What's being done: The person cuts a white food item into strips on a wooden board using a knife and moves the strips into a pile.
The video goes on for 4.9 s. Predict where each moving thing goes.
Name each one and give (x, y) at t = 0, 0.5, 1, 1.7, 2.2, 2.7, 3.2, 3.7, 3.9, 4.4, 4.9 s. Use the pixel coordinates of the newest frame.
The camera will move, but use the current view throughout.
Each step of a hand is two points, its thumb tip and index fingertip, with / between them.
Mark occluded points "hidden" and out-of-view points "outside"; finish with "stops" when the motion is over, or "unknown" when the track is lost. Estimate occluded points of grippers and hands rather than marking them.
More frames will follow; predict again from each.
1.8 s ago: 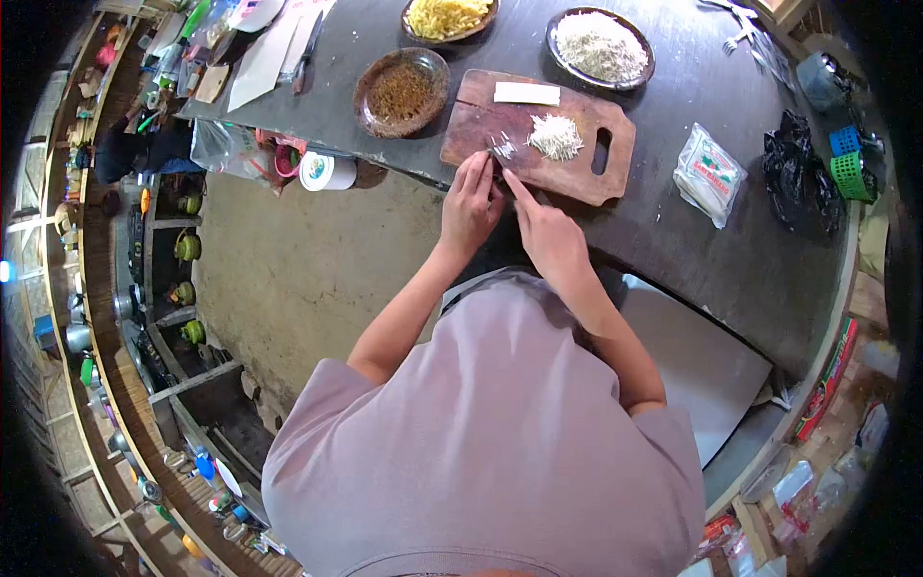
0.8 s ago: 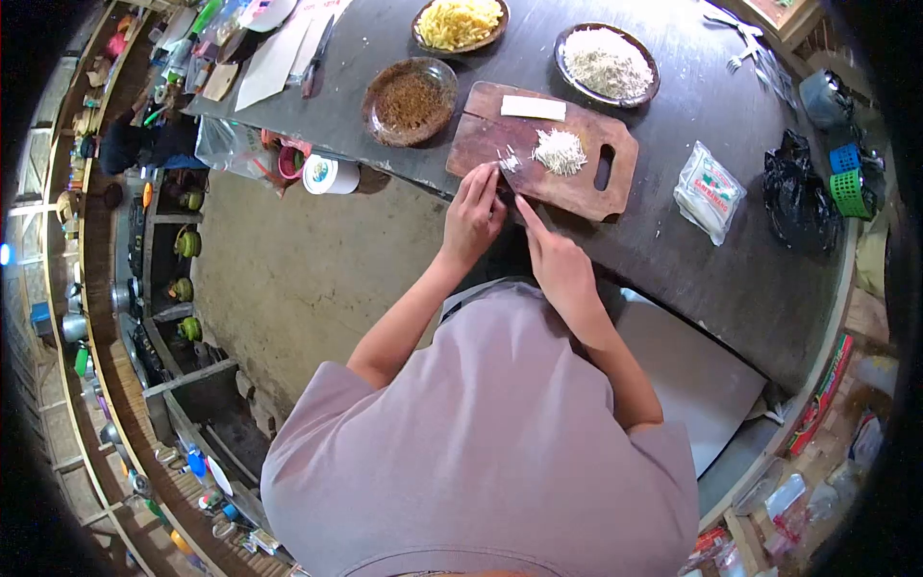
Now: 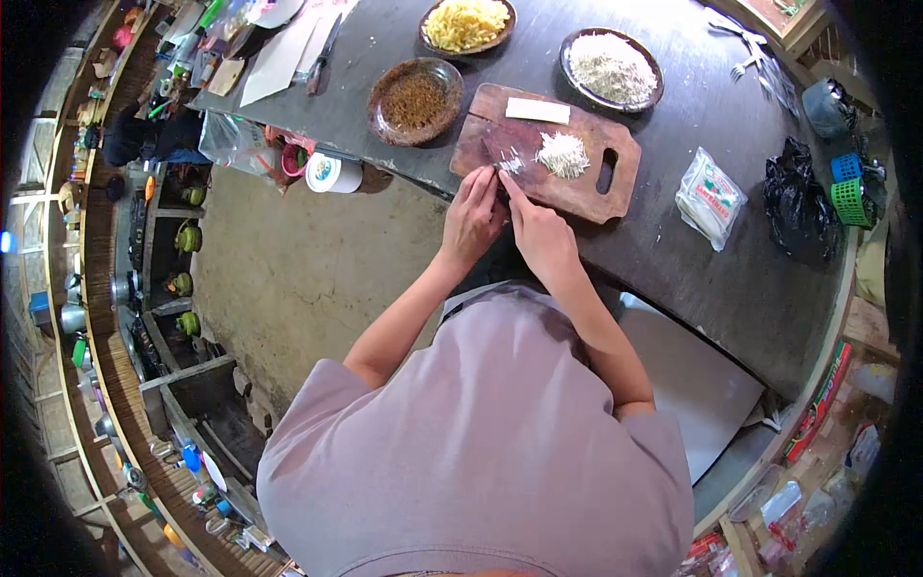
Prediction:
kitchen knife: (495, 164) (492, 162) (494, 164) (513, 193) (512, 192) (509, 190) (505, 187) (502, 181) stops
right hand: (513, 204)/(506, 167) (512, 203)/(504, 167) (513, 207)/(505, 169) (535, 240)/(529, 202) (531, 242)/(523, 206) (529, 236)/(520, 202) (524, 229)/(516, 193) (519, 223)/(512, 185) stops

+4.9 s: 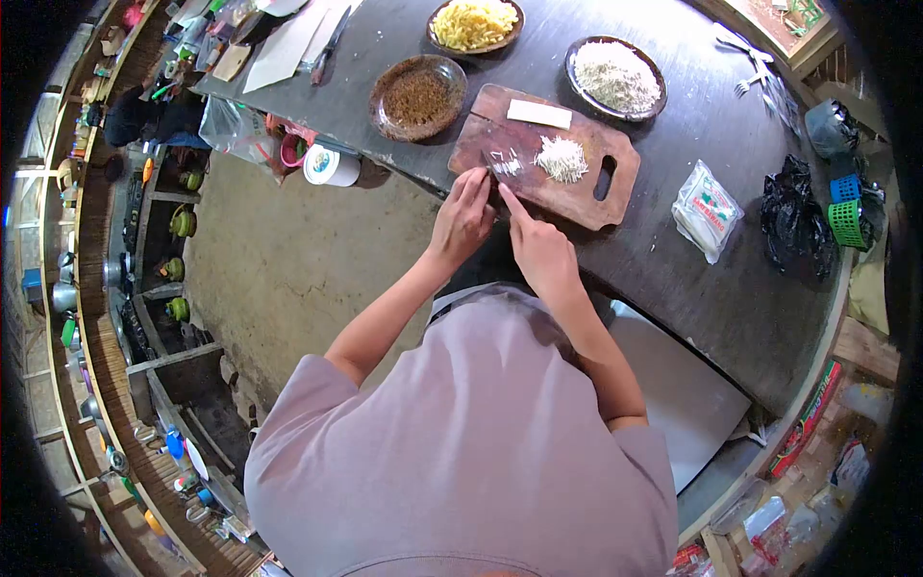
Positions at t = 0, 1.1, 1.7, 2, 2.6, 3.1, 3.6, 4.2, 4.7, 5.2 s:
kitchen knife: (495, 176) (509, 199) (499, 188) (501, 194) (502, 191) (495, 184) (493, 180) (490, 181) (492, 181) (496, 191)
right hand: (515, 220)/(507, 181) (526, 249)/(519, 206) (517, 231)/(509, 190) (520, 240)/(513, 199) (520, 237)/(511, 198) (512, 225)/(504, 187) (510, 220)/(502, 182) (511, 223)/(501, 184) (510, 224)/(501, 187) (516, 235)/(506, 200)

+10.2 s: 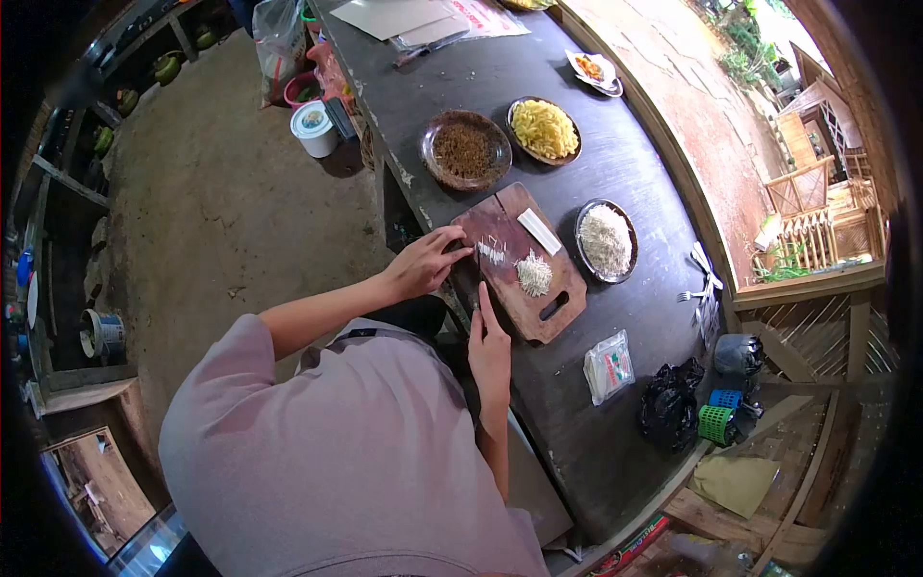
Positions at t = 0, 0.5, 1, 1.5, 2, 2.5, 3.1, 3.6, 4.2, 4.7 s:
kitchen knife: (479, 268) (479, 269) (477, 270) (481, 277) (471, 262) (520, 287) (514, 283) (554, 308) (544, 308) (514, 302)
small bunch of white shreds: (492, 252) (492, 252) (492, 252) (492, 252) (492, 252) (531, 268) hidden hidden hidden hidden
left hand: (447, 259)/(470, 246) (447, 260)/(468, 246) (446, 261)/(469, 247) (451, 257)/(474, 244) (480, 212)/(488, 202) (478, 210)/(487, 199) (517, 209)/(532, 197) (531, 236)/(540, 231) (540, 225)/(557, 222) (491, 263)/(509, 249)
right hand: (476, 309)/(485, 279) (478, 311)/(485, 281) (479, 313)/(485, 283) (483, 322)/(491, 290) (469, 302)/(477, 275) (508, 322)/(522, 299) (504, 315)/(516, 296) (535, 333)/(551, 318) (525, 330)/(543, 315) (488, 335)/(512, 313)

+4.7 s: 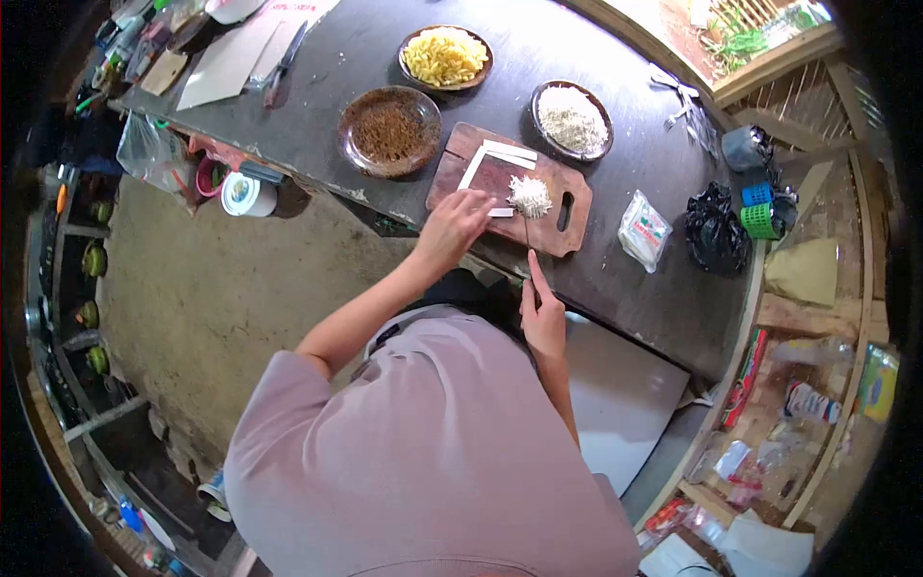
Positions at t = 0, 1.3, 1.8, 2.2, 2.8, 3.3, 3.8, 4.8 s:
kitchen knife: (528, 237) (516, 226) (510, 219) (510, 224) (503, 201) (505, 216) (510, 228) (509, 228)
white food strip: (493, 212) (491, 203) (483, 210) (476, 214) stops
left hand: (485, 217)/(493, 195) (490, 219)/(504, 200) (496, 232)/(502, 204) (497, 241)/(502, 203) (498, 243)/(500, 206) (501, 243)/(501, 207) (493, 238)/(501, 204) (491, 242)/(498, 206)
right hand: (525, 281)/(533, 248) (519, 273)/(526, 236) (516, 263)/(519, 225) (518, 272)/(520, 234) (512, 255)/(512, 213) (514, 265)/(514, 224) (516, 279)/(520, 238) (516, 280)/(517, 238)

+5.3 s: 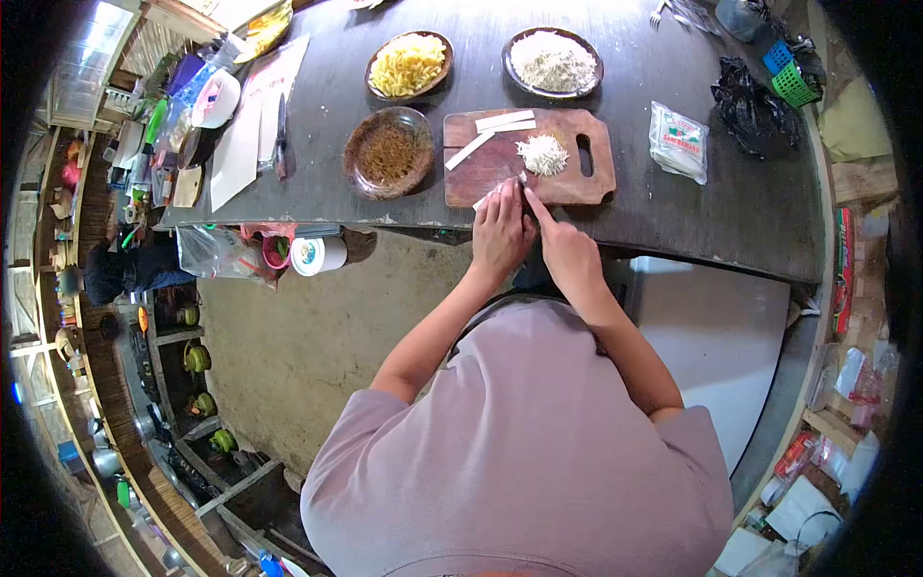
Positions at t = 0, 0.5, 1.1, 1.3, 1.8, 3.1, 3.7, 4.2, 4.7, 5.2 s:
right hand: (550, 228)/(531, 186) (542, 222)/(526, 183) (555, 240)/(537, 197) (551, 237)/(533, 194) (542, 227)/(525, 187) (543, 227)/(524, 186) (553, 243)/(534, 202) (555, 244)/(535, 205) (549, 239)/(531, 198) (541, 229)/(519, 189)

